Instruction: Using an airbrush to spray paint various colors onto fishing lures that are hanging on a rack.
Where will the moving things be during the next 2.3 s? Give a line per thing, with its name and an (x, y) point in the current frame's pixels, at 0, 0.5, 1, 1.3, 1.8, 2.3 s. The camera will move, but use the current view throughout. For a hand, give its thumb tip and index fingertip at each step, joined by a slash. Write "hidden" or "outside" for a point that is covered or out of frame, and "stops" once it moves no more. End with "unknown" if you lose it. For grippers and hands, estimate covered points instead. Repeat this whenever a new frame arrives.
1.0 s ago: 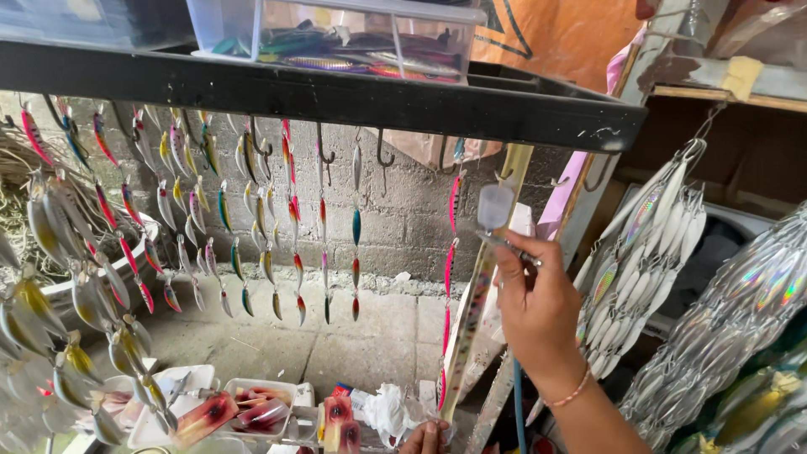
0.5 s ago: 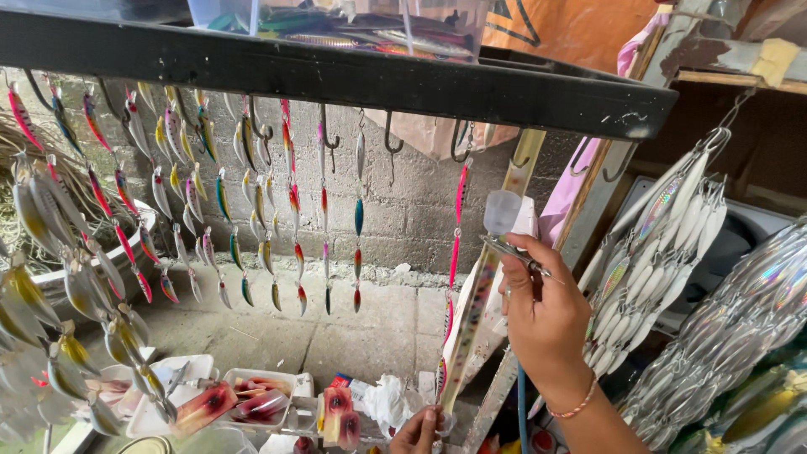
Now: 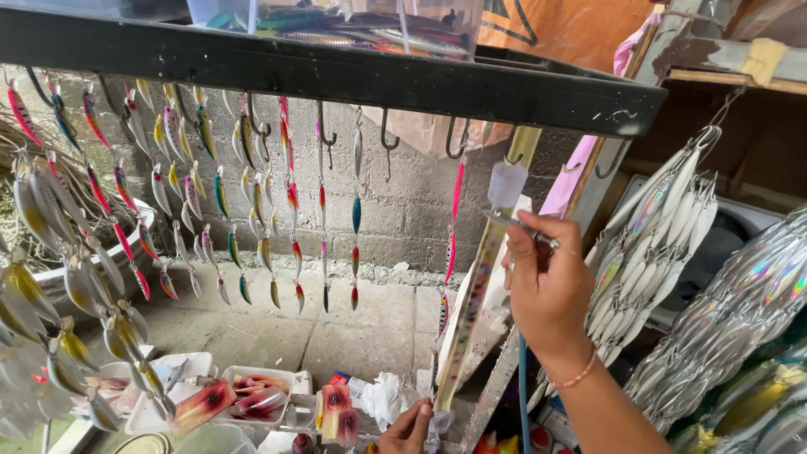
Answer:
silver airbrush with paint cup: (512, 222) (522, 176) (522, 169) (512, 178) (509, 234) (519, 220)
right hand: (515, 235)/(523, 218) (523, 191)/(530, 173) (522, 181)/(530, 169) (513, 183)/(524, 173) (514, 243)/(519, 229) (521, 234)/(532, 220)

